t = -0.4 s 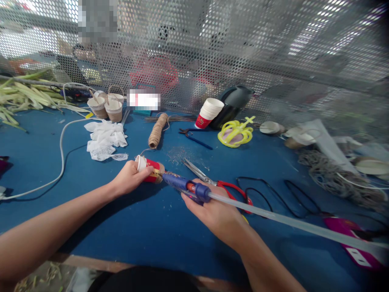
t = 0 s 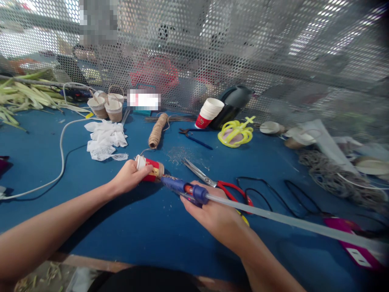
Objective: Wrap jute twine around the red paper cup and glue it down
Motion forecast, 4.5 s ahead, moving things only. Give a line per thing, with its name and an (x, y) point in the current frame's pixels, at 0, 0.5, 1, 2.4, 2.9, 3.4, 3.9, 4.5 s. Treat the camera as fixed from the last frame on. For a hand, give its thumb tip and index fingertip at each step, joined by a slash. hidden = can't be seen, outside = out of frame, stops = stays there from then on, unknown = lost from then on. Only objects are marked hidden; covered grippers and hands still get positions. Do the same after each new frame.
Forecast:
blue hot glue gun: (186, 190) (189, 187) (187, 190) (190, 181) (192, 181) (192, 181) (190, 186) (187, 190)
right hand: (186, 195)/(190, 203) (186, 192)/(189, 199) (187, 195)/(190, 202) (191, 186)/(185, 191) (197, 192)/(185, 191) (192, 191)/(184, 193) (190, 192)/(183, 195) (188, 196)/(182, 199)

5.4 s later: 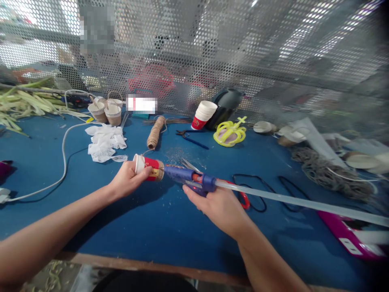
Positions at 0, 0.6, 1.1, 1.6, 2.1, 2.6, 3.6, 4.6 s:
red paper cup with twine-wrapped base: (150, 168) (152, 172) (151, 169) (153, 174) (156, 186) stops
blue hot glue gun: (191, 179) (194, 176) (212, 149) (207, 154) (208, 159) stops
jute twine strand: (145, 152) (145, 152) (145, 152) (145, 152) (148, 160) (166, 161) (172, 160) (167, 164)
left hand: (151, 168)/(149, 177) (153, 177)/(150, 184) (152, 170)/(148, 179) (154, 177)/(149, 187) (159, 192)/(157, 202) (160, 184)/(151, 196) (160, 178)/(155, 188) (161, 187)/(150, 201)
right hand: (187, 186)/(192, 199) (187, 183)/(187, 189) (205, 151)/(205, 160) (201, 151)/(207, 161) (154, 176)/(153, 174) (168, 167)/(172, 167) (175, 164)/(175, 161) (170, 167)/(169, 165)

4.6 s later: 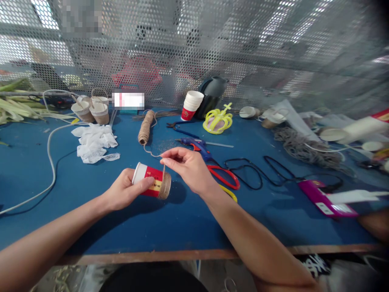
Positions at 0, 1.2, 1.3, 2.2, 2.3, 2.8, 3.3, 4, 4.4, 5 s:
red paper cup with twine-wrapped base: (152, 181) (147, 173) (145, 170) (144, 169) (144, 169) (145, 168) (143, 168) (153, 178) (152, 186) (149, 181)
jute twine strand: (159, 157) (140, 151) (140, 151) (140, 151) (140, 151) (140, 151) (140, 151) (148, 155) (136, 153) (136, 153)
left hand: (156, 180)/(146, 194) (148, 162)/(150, 171) (146, 158)/(150, 164) (146, 159)/(151, 163) (147, 159)/(151, 162) (146, 158)/(152, 161) (147, 163)/(152, 164) (157, 185)/(156, 188) (159, 178)/(147, 188) (155, 175)/(146, 186)
right hand: (162, 159)/(162, 158) (164, 157)/(159, 154) (165, 155)/(162, 158) (158, 171)/(158, 171) (157, 171)/(157, 171) (158, 170)/(160, 171) (157, 168)/(159, 166) (163, 164)/(156, 168) (157, 170)/(145, 174) (203, 148)/(204, 151)

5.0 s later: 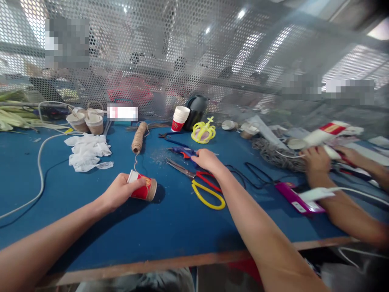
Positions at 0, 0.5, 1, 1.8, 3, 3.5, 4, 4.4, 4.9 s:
red paper cup with twine-wrapped base: (143, 187) (139, 179) stops
blue hot glue gun: (187, 153) (187, 147) (179, 172) (175, 178) (174, 181) (175, 175) (177, 176) (176, 175) (175, 182)
left hand: (149, 180)/(140, 192) (144, 175)/(136, 185) (143, 174)/(137, 185) (145, 173)/(140, 184) (144, 173)/(143, 182) (144, 175)/(139, 186) (144, 176)/(138, 187) (144, 176)/(139, 186) (145, 175)/(143, 184)
right hand: (192, 156)/(193, 158) (183, 157)/(185, 158) (175, 182)/(183, 189) (176, 186)/(177, 189) (178, 187)/(175, 189) (176, 182)/(173, 183) (177, 184)/(178, 189) (177, 184)/(177, 188) (178, 189)/(177, 193)

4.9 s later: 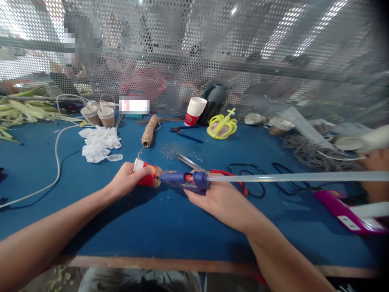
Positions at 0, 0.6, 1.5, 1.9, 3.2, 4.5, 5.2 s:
red paper cup with twine-wrapped base: (148, 174) (148, 174) (149, 175) (148, 174) (150, 175) (153, 180) (155, 185)
blue hot glue gun: (186, 180) (187, 176) (186, 170) (187, 178) (187, 170) (203, 154) (203, 154)
jute twine strand: (139, 152) (139, 152) (139, 152) (139, 152) (139, 152) (139, 152) (171, 157)
left hand: (153, 170)/(151, 180) (153, 171)/(145, 182) (153, 173)/(143, 184) (153, 170)/(147, 181) (152, 174)/(143, 184) (156, 179)/(146, 189) (158, 179)/(151, 189)
right hand: (189, 188)/(188, 191) (189, 184)/(188, 187) (186, 178)/(187, 184) (189, 186)/(189, 190) (188, 180)/(189, 186) (161, 156)/(160, 165) (171, 162)/(174, 165)

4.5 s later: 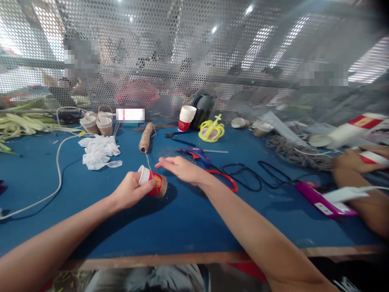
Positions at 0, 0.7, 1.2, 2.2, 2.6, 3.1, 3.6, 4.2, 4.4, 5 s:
red paper cup with twine-wrapped base: (153, 182) (155, 186) (157, 189) (156, 187) (156, 187) (155, 187) (148, 178) (148, 173) stops
jute twine strand: (148, 161) (168, 158) (167, 158) (166, 161) (166, 161) (165, 162) (144, 160) stops
left hand: (155, 181)/(147, 192) (158, 180)/(151, 191) (160, 186)/(151, 197) (158, 189)/(149, 201) (157, 190)/(145, 202) (159, 190)/(151, 199) (152, 168)/(153, 174) (152, 168)/(153, 172) (153, 170)/(154, 174) (154, 172)/(156, 176)
right hand: (159, 160)/(158, 168) (169, 164)/(171, 167) (165, 164)/(168, 168) (163, 171)/(166, 175) (163, 171)/(166, 175) (161, 172)/(164, 176) (160, 170)/(165, 179) (159, 179)/(164, 177) stops

